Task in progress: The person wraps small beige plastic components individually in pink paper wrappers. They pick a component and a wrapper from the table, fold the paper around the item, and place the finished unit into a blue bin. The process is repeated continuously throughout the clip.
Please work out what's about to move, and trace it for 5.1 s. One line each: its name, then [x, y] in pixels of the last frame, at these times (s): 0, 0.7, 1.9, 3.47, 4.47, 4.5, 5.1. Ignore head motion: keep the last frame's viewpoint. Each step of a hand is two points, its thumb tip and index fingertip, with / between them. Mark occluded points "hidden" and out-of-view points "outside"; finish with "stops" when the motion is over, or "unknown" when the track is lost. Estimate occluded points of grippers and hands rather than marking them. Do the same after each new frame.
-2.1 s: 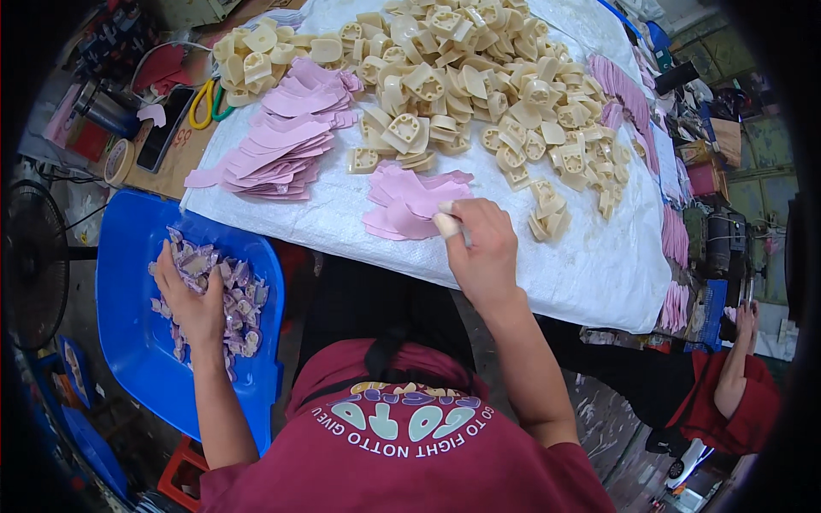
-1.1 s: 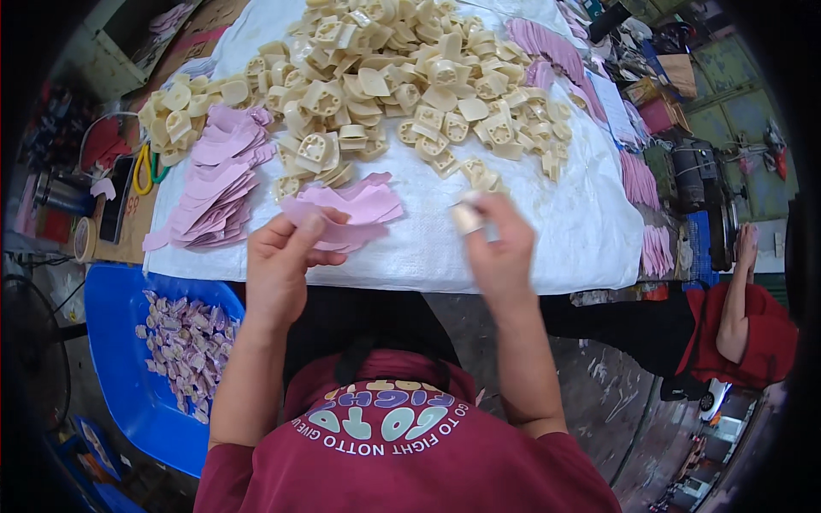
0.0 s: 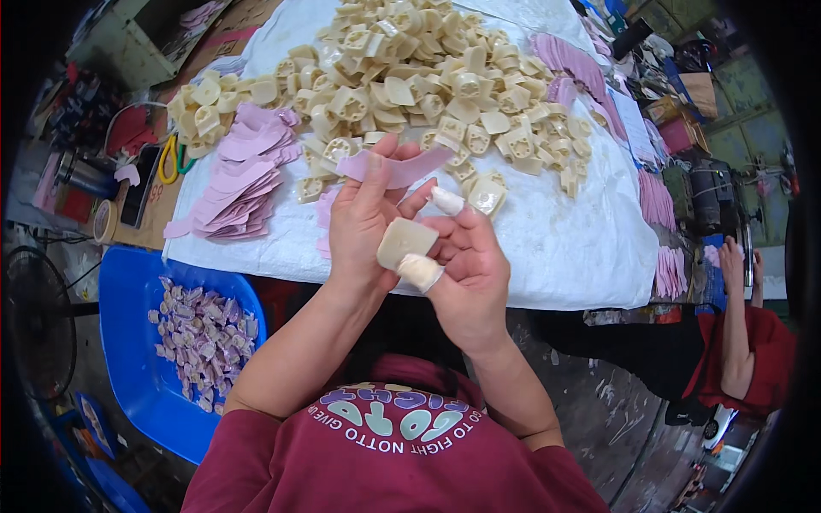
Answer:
pink paper wrapper: [398, 168] [360, 232] [392, 250] [395, 268] [405, 265] [404, 261] [390, 240]
beige plastic component: [407, 244] [385, 263] [400, 257] [361, 285] [390, 265] [391, 266] [398, 240]
left hand: [374, 157]/[393, 142] [339, 227]/[380, 189] [382, 245]/[388, 201] [361, 299]/[352, 289] [385, 270]/[381, 264] [387, 271]/[381, 264] [380, 260]/[371, 210]
right hand: [410, 258]/[426, 204] [403, 272]/[416, 256] [433, 266]/[424, 247] [414, 283]/[429, 217] [422, 263]/[409, 252] [422, 263]/[409, 252] [412, 259]/[425, 246]

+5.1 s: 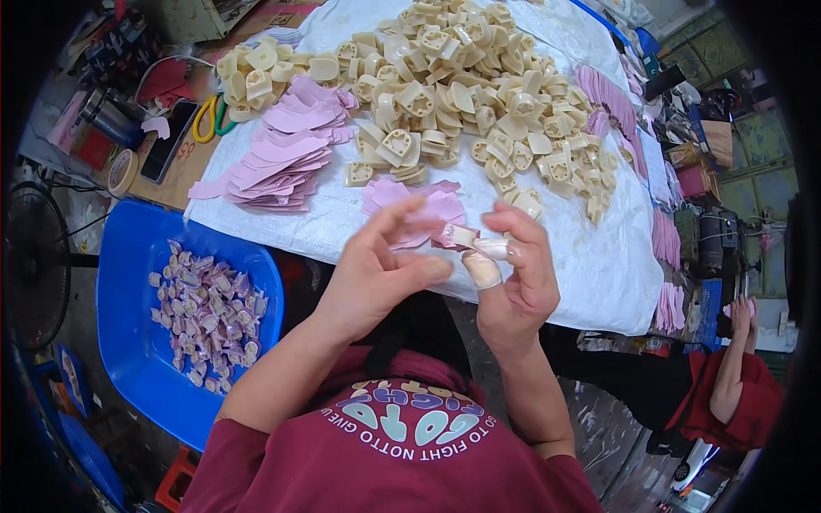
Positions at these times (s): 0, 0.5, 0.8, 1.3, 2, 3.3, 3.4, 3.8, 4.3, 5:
pink paper wrapper: [450, 237] [413, 240] [413, 242] [414, 244] [412, 239] [429, 284] [433, 283] [441, 256] [432, 231] [447, 234]
beige plastic component: [462, 237] [415, 256] [416, 253] [408, 251] [419, 251] [430, 274] [434, 278] [441, 264] [433, 238] [447, 243]
left hand: [437, 255]/[429, 205] [387, 217]/[419, 189] [406, 214]/[408, 171] [402, 215]/[413, 180] [406, 243]/[409, 186] [410, 291]/[423, 252] [413, 293]/[425, 252] [442, 280]/[426, 248] [450, 254]/[417, 232] [441, 258]/[437, 207]
right hand: [467, 258]/[483, 247] [423, 270]/[418, 219] [424, 246]/[411, 207] [410, 263]/[405, 217] [410, 279]/[421, 227] [454, 265]/[446, 244] [462, 268]/[451, 251] [472, 246]/[454, 233] [463, 227]/[443, 208] [465, 245]/[430, 253]

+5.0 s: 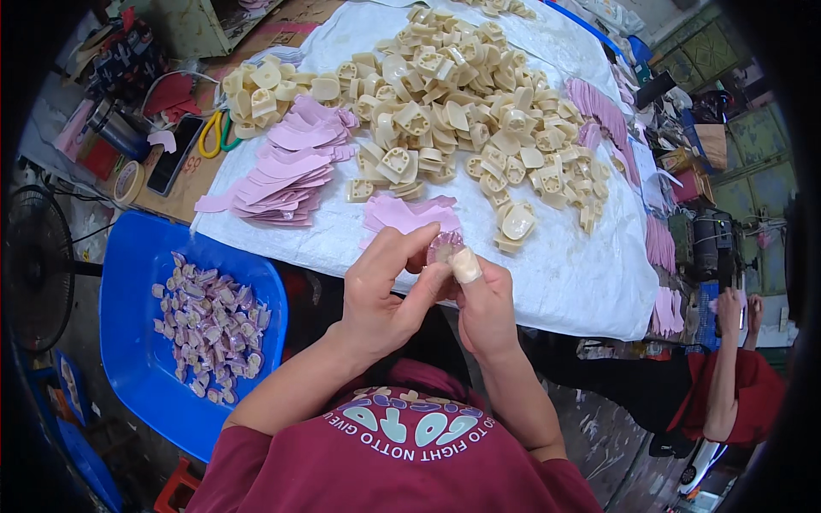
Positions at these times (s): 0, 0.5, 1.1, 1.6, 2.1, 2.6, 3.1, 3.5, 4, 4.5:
pink paper wrapper: [417, 212] [417, 212] [427, 209] [493, 221] [397, 225] [492, 177] [498, 163] [517, 168] [511, 157] [504, 174]
beige plastic component: hidden hidden hidden hidden [538, 234] [516, 232] [497, 215] [516, 231] [510, 248] [492, 253]
left hand: [439, 267]/[434, 218] [357, 241]/[381, 257] [235, 271]/[216, 250] [406, 274]/[409, 242] [362, 214]/[376, 203] [473, 173]/[483, 161] [474, 154]/[491, 170] [503, 161]/[509, 184] [499, 155]/[508, 173] [471, 171]/[496, 187]
right hand: [461, 254]/[428, 263] [370, 280]/[360, 309] [425, 233]/[426, 222] [501, 216]/[499, 211] [528, 252]/[546, 232] [519, 237]/[525, 221] [497, 235]/[513, 210] [514, 244]/[530, 227] [515, 265]/[530, 253] [491, 251]/[480, 226]

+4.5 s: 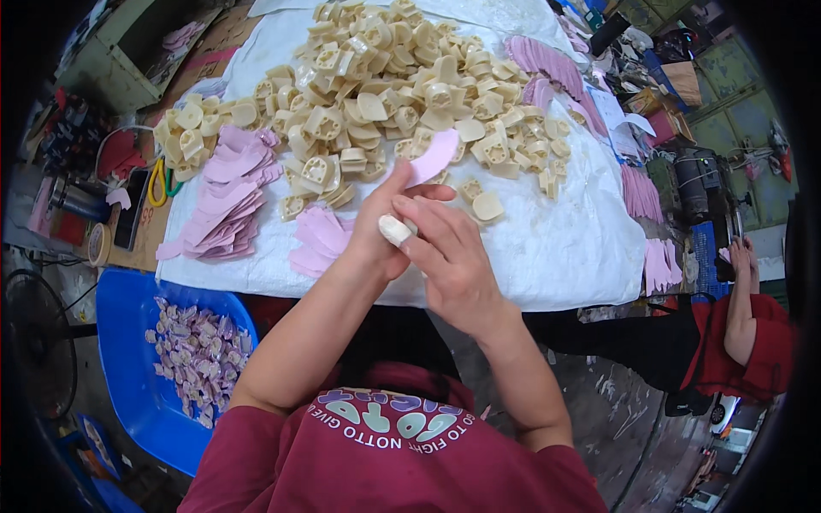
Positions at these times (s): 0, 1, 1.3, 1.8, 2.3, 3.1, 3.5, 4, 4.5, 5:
pink paper wrapper: [431, 158] [309, 257] [306, 255] [320, 254] [346, 265] [349, 295] [334, 265] [374, 274] [375, 271] [375, 263]
beige plastic component: [438, 244] [352, 282] [359, 276] [364, 263] [369, 259] [377, 274] [370, 270] [374, 291] [382, 265] [383, 251]
left hand: [399, 162]/[432, 172] [296, 237]/[331, 217] [305, 234]/[342, 216] [325, 249]/[356, 240] [347, 266]/[363, 254] [349, 275]/[362, 266] [357, 266]/[356, 260] [360, 304]/[358, 296] [366, 282]/[372, 274] [369, 267]/[370, 258]
right hand: [430, 245]/[407, 222] [377, 288]/[378, 273] [383, 286]/[387, 275] [388, 275]/[388, 263] [389, 276]/[382, 260] [377, 284]/[383, 273] [367, 283]/[377, 272] [418, 278]/[406, 238] [407, 276]/[389, 252] [415, 266]/[399, 242]

